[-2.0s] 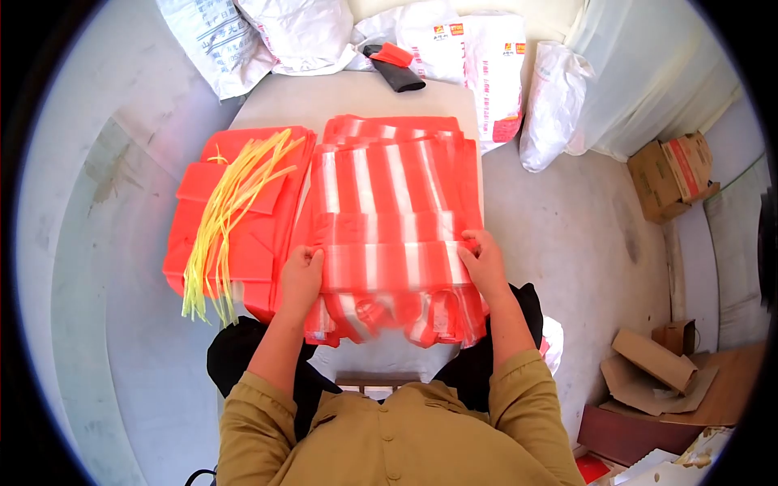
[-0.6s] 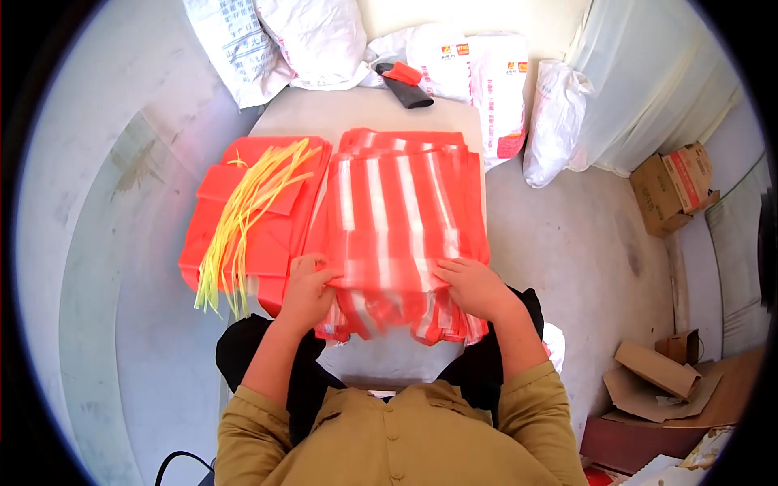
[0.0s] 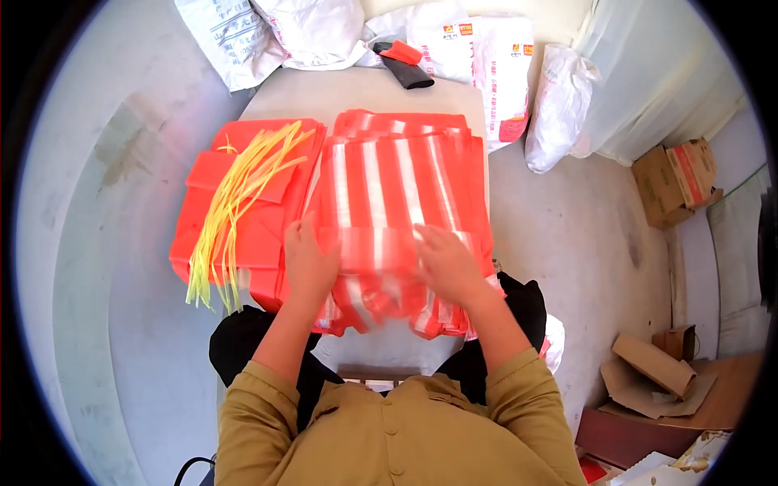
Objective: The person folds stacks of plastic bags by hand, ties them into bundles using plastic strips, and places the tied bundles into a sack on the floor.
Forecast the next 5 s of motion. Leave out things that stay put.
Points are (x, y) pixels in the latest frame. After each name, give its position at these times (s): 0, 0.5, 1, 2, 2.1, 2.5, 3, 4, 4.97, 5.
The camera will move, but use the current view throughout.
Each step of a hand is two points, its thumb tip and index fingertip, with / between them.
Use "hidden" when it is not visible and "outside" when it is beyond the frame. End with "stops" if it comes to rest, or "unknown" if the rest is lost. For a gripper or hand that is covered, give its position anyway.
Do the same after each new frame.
folded red-and-white striped bag bundle: (384, 250) (398, 246) (401, 249) (407, 278) (406, 277) (404, 284) (399, 294) (407, 288) (400, 281) (400, 281)
yellow plastic tying strip: hidden hidden hidden hidden hidden hidden hidden (292, 239) (370, 270) (370, 270)
left hand: (332, 237)/(311, 217) (376, 267)/(383, 243) (358, 263)/(366, 244) (395, 330)/(402, 308) (396, 333)/(403, 307) (399, 335)/(398, 302) (393, 340)/(371, 301) (313, 273)/(328, 273) (398, 308)/(390, 282) (398, 308)/(389, 281)
right hand: (419, 265)/(412, 237) (397, 270)/(390, 237) (453, 264)/(440, 243) (400, 305)/(388, 282) (396, 297)/(383, 275) (421, 295)/(437, 255) (406, 323)/(438, 277) (417, 312)/(439, 272) (470, 252)/(468, 245) (474, 250)/(473, 244)

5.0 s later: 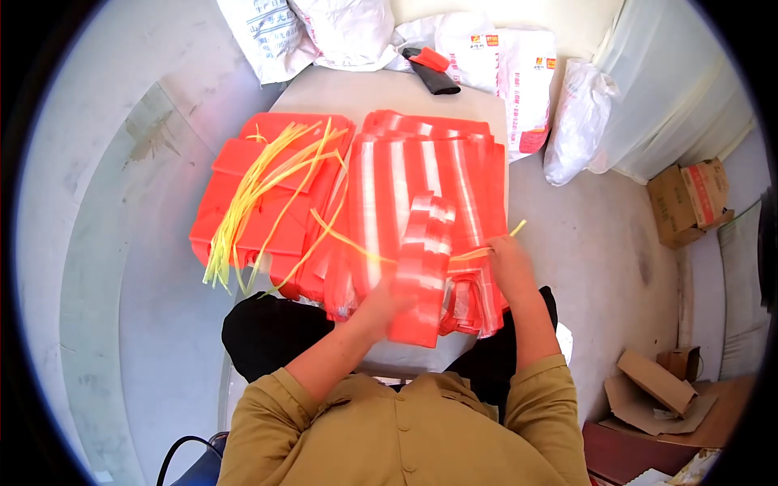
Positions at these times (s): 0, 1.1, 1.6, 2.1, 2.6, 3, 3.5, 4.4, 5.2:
folded red-and-white striped bag bundle: (422, 270) (482, 256) stops
yellow plastic tying strip: (391, 261) (457, 263) (434, 248) (457, 262) (462, 269) (446, 247) (446, 253) (432, 263) (436, 255)
left hand: (417, 299)/(409, 273) (378, 260)/(378, 256) (419, 262)/(425, 261) (421, 244)/(424, 244) (409, 261)/(411, 257) (439, 278)/(449, 274) (440, 260)/(435, 260) (403, 256)/(401, 256) (414, 250)/(406, 256)
right hand: (492, 249)/(491, 243) (464, 271)/(466, 254) (438, 263)/(437, 250) (470, 256)/(470, 250) (509, 267)/(512, 262) (451, 250)/(437, 242) (449, 272)/(450, 256) (461, 273)/(460, 260) (454, 244)/(449, 247)

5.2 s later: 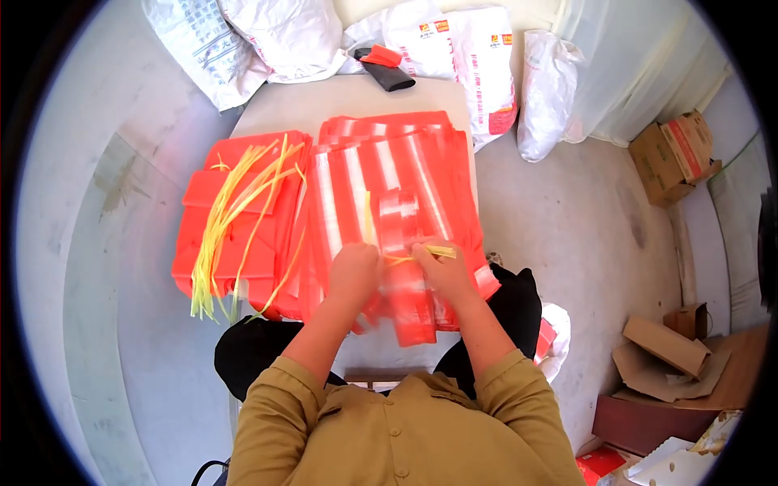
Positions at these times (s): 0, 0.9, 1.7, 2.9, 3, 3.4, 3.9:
folded red-and-white striped bag bundle: (406, 267) (406, 267) (406, 267) (406, 267) (399, 271) (378, 288) (330, 318)
yellow plastic tying strip: (400, 259) (417, 256) (413, 241) (412, 264) (412, 265) (410, 263) (370, 275)
left hand: (378, 256)/(372, 263) (399, 269)/(402, 245) (404, 263)/(401, 260) (388, 246)/(386, 240) (387, 242)/(383, 225) (396, 307)/(383, 278) (360, 303)/(390, 301)
right hand: (415, 246)/(412, 249) (406, 260)/(406, 259) (415, 261)/(407, 249) (426, 280)/(423, 273) (428, 279)/(426, 268) (422, 281)/(430, 256) (414, 290)/(402, 268)

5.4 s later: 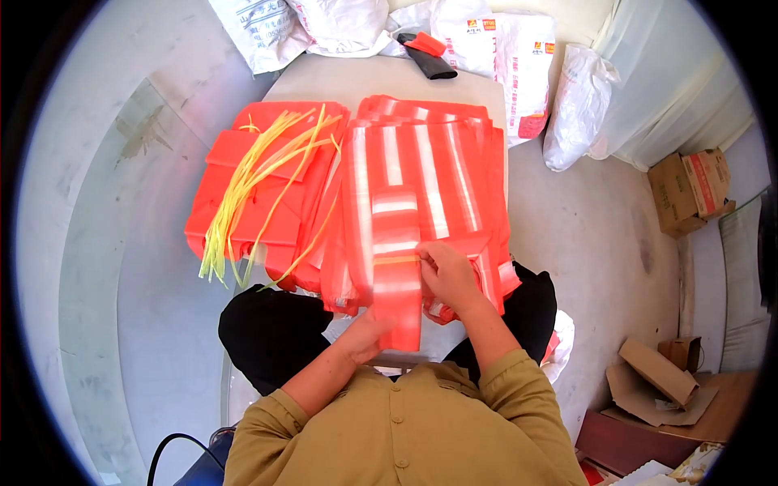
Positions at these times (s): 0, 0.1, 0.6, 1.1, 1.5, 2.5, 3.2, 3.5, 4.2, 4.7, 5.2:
folded red-and-white striped bag bundle: (396, 267) (396, 268) (427, 271) (466, 293) (587, 348) (527, 359) stops
yellow plastic tying strip: (396, 259) (396, 259) (429, 261) (466, 279) (591, 345) (528, 359) (536, 358) (533, 359) (532, 359) (529, 361) hidden
left hand: (400, 317)/(405, 300) (399, 317)/(405, 300) (418, 325)/(424, 306) (438, 364)/(442, 346) (422, 335)/(428, 336) (409, 324)/(418, 332) (410, 325)/(418, 332) (411, 327)/(418, 334) (408, 327)/(416, 336) stops
right hand: (425, 260)/(422, 248) (425, 257)/(424, 244) (448, 269)/(461, 246) (471, 322)/(481, 277) (581, 377)/(590, 349) (491, 364)/(503, 355) (511, 362)/(506, 363) (501, 369)/(494, 372) (496, 368)/(493, 369) (515, 360)/(518, 353) (521, 365)/(526, 355)

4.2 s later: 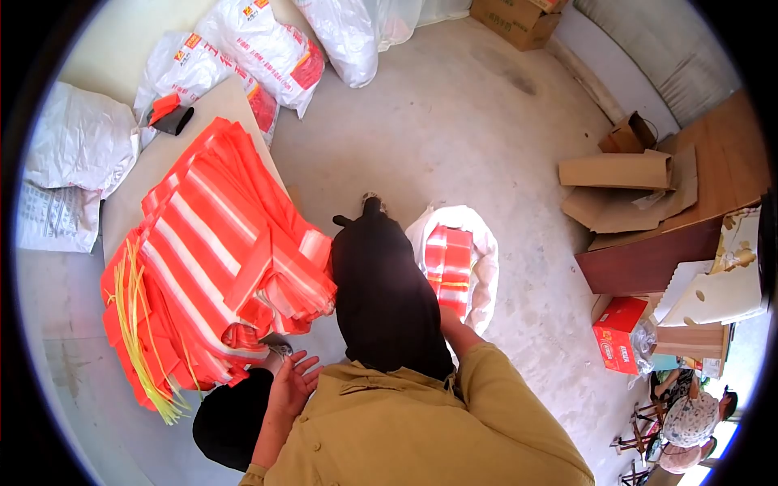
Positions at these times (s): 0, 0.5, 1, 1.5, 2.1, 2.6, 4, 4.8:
left hand: (285, 355)/(303, 354) (288, 357)/(305, 356) (291, 358)/(309, 356) (292, 359)/(309, 358) (298, 358)/(313, 356) (268, 360)/(273, 353) (246, 354)/(216, 330) (252, 356)/(236, 333)
right hand: (425, 309)/(427, 308) (443, 284)/(442, 274) (451, 284)/(449, 270) (436, 274)/(432, 253) (434, 304)/(438, 294) (455, 262)/(456, 253) (258, 283)/(255, 279) (250, 301)/(233, 297)

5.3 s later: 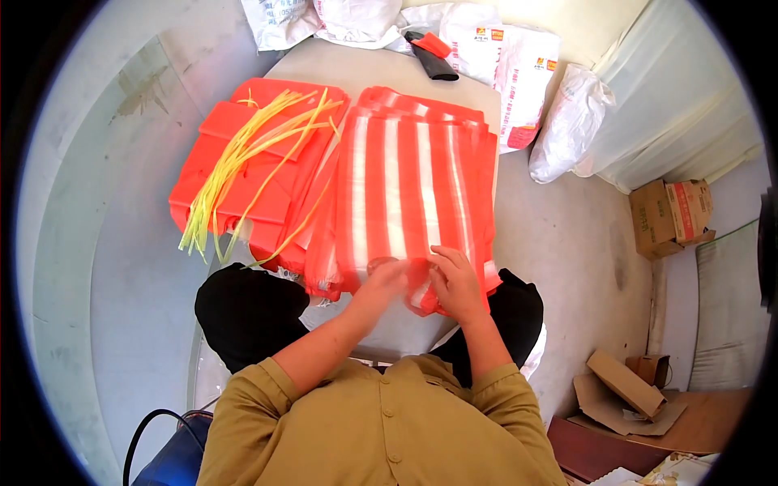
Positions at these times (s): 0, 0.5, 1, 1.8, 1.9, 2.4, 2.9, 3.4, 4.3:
left hand: (402, 278)/(409, 263) (401, 273)/(410, 260) (398, 276)/(405, 267) (404, 266)/(413, 251) (386, 264)/(396, 250) (334, 218)/(336, 207) (363, 288)/(340, 249) (386, 258)/(382, 228) (404, 267)/(423, 242)
right hand: (434, 271)/(431, 258) (427, 266)/(421, 257) (436, 251)/(428, 250) (422, 264)/(416, 238) (423, 260)/(418, 238) (428, 237)/(422, 232) (426, 272)/(419, 258) (427, 284)/(420, 274) (427, 280)/(422, 268)

